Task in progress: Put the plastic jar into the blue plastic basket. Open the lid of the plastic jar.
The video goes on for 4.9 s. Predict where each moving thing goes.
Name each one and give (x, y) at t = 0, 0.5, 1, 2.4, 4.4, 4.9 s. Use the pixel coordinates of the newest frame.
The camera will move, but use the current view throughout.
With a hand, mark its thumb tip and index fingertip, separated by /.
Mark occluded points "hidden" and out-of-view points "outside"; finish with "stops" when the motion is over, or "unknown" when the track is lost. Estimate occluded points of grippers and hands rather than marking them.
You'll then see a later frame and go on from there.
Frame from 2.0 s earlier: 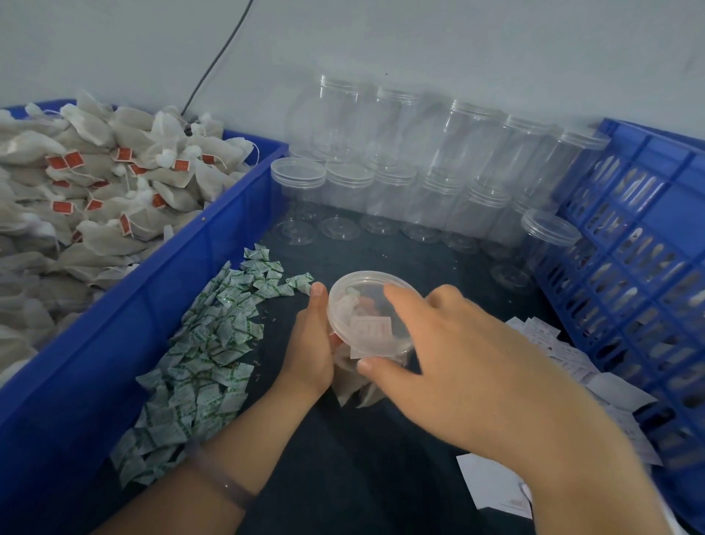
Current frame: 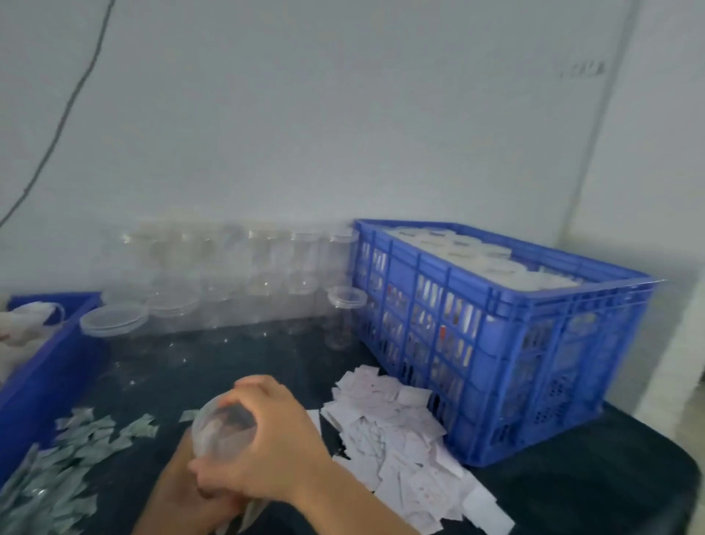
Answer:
clear plastic jar: (229, 463) (459, 218) (541, 248) hidden hidden hidden
clear round jar lid: (228, 425) (467, 193) (535, 210) hidden hidden hidden
right hand: (187, 473)/(210, 403) (426, 235)/(455, 165) (503, 233)/(528, 195) (529, 243)/(540, 256) unknown

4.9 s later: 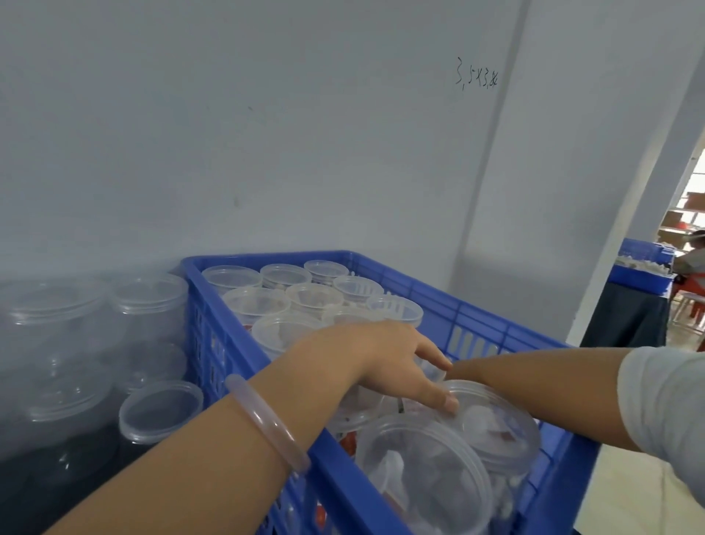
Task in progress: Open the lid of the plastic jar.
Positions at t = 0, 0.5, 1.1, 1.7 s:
left hand: (462, 405)/(456, 361) (461, 404)/(456, 358) (426, 390)/(427, 380) outside

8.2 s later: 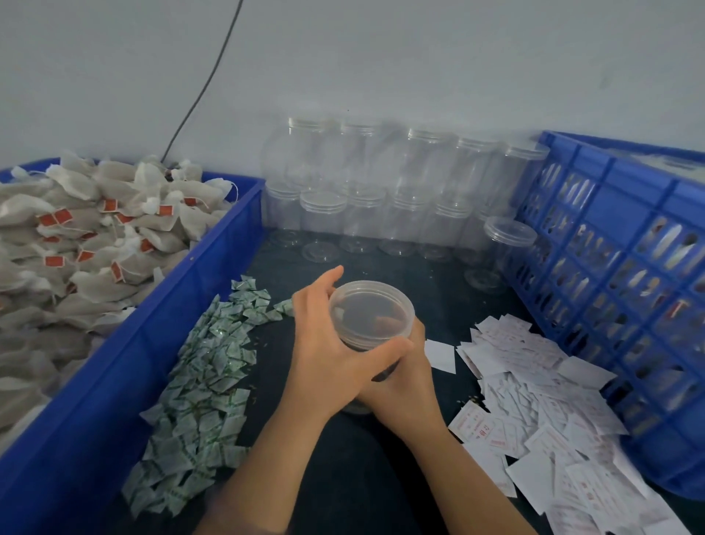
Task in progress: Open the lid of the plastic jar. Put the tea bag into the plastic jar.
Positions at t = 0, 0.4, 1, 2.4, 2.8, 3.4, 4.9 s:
clear plastic jar: (367, 355) (365, 357) (365, 351) hidden hidden (304, 331) (263, 343)
clear round jar lid: (371, 311) (369, 311) (304, 283) hidden hidden hidden (305, 327)
left hand: (409, 351)/(351, 268) (411, 349)/(348, 260) (276, 262)/(313, 273) unknown

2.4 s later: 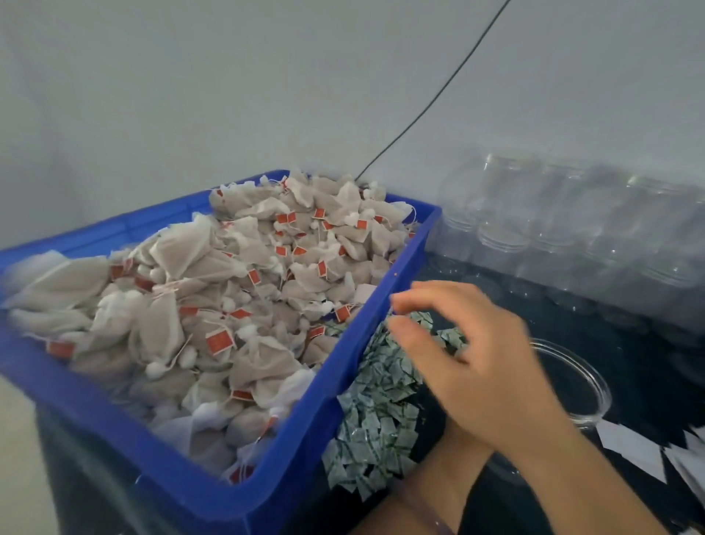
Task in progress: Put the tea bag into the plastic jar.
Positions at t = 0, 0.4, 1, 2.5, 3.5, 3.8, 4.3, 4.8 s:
clear plastic jar: hidden hidden (516, 376) (453, 371) (451, 364) (452, 363) (456, 368) (449, 364)
white tea bag with red tag: hidden hidden hidden (466, 316) (452, 378) (452, 378) (452, 378) hidden
white tea bag with red tag: hidden hidden hidden hidden (325, 297) (339, 274) (451, 336) (437, 382)
right hand: (387, 318)/(378, 301) (293, 300)/(295, 300) (486, 447)/(496, 326) (412, 400)/(453, 334) stops

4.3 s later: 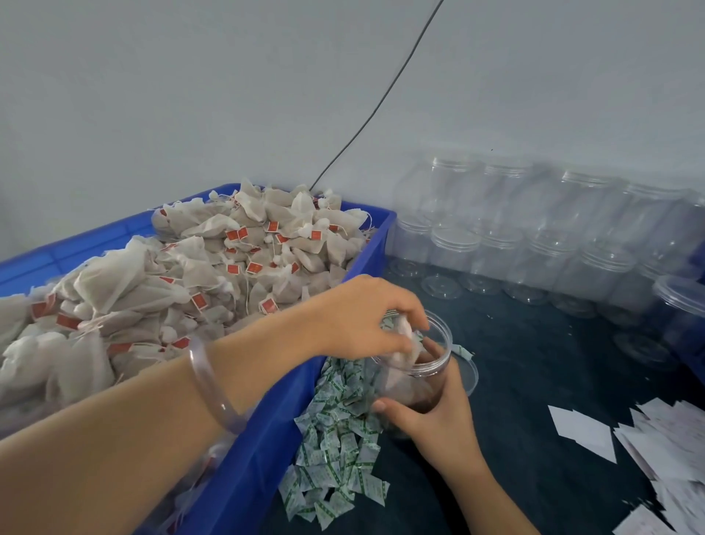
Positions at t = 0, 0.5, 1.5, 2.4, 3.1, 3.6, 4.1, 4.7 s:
clear plastic jar: (410, 376) (403, 373) (401, 374) (402, 372) (401, 375) (404, 369) (406, 368) (466, 384)
white tea bag with red tag: (403, 344) (392, 393) (392, 393) (392, 393) (392, 393) hidden hidden hidden
white tea bag with red tag: hidden hidden (377, 289) (406, 363) (406, 363) hidden hidden hidden
white tea bag with red tag: hidden hidden hidden hidden (387, 274) (407, 363) (407, 363) hidden
white tea bag with red tag: hidden hidden hidden hidden hidden hidden (281, 230) (512, 353)
left hand: (414, 343)/(431, 329) (275, 334)/(286, 330) (397, 319)/(386, 279) (246, 351)/(249, 330) (391, 262)/(409, 249) (289, 272)/(294, 263) (279, 226)/(286, 222) (478, 316)/(488, 310)
right hand: (366, 414)/(408, 339) (369, 418)/(411, 339) (369, 418)/(411, 340) (368, 422)/(409, 346) (365, 415)/(403, 341) (365, 420)/(412, 335) (365, 412)/(413, 341) (431, 421)/(472, 347)

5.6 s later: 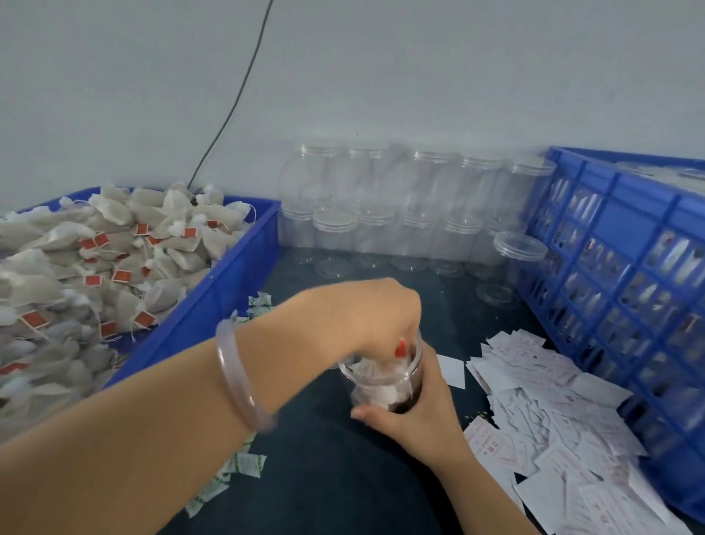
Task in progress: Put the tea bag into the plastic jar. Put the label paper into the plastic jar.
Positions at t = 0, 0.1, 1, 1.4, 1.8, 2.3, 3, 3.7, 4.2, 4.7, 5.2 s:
clear plastic jar: (382, 384) (382, 370) (373, 379) (384, 375) (385, 369) (368, 375) stops
white tea bag with red tag: (381, 371) (361, 355) stops
small green sachet: hidden hidden (341, 297) (383, 338) hidden hidden hidden hidden hidden hidden hidden
white label paper: (452, 372) (452, 372) (452, 372) (452, 372) (452, 372) (452, 372) (446, 368) (441, 364) (452, 368) (396, 301) (367, 392)
left hand: (392, 354)/(395, 356) (399, 314)/(408, 302) (340, 282)/(358, 272) (377, 332)/(391, 334) (342, 300)/(362, 288) (317, 332)/(374, 339) (323, 330)/(376, 350) stops
right hand: (349, 415)/(388, 335) (349, 415)/(387, 334) (347, 426)/(376, 344) (354, 419)/(384, 342) (361, 411)/(387, 344) (345, 410)/(371, 345) (366, 346)/(358, 382) (426, 369)/(435, 357) (437, 361)/(446, 364) (403, 308)/(383, 285) (386, 343)/(354, 361)

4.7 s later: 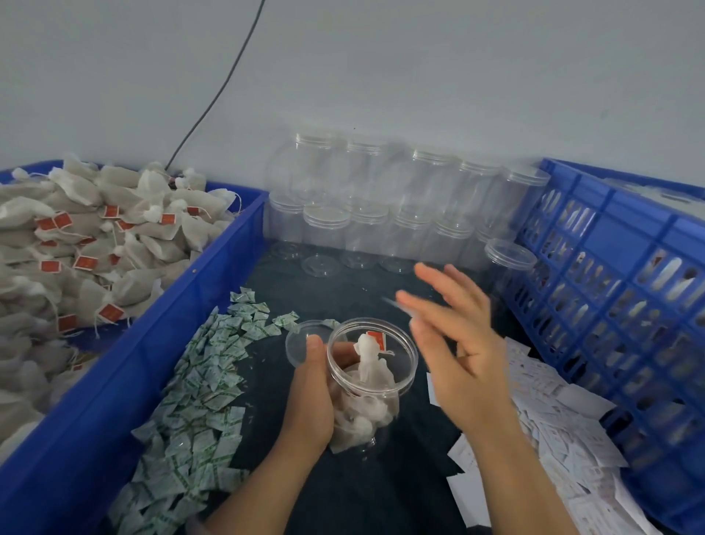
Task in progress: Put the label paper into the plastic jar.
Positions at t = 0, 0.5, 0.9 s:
white label paper: (400, 308) (363, 402) (352, 406)
right hand: (409, 316)/(390, 291) (391, 353)/(352, 370) (372, 327)/(375, 308)

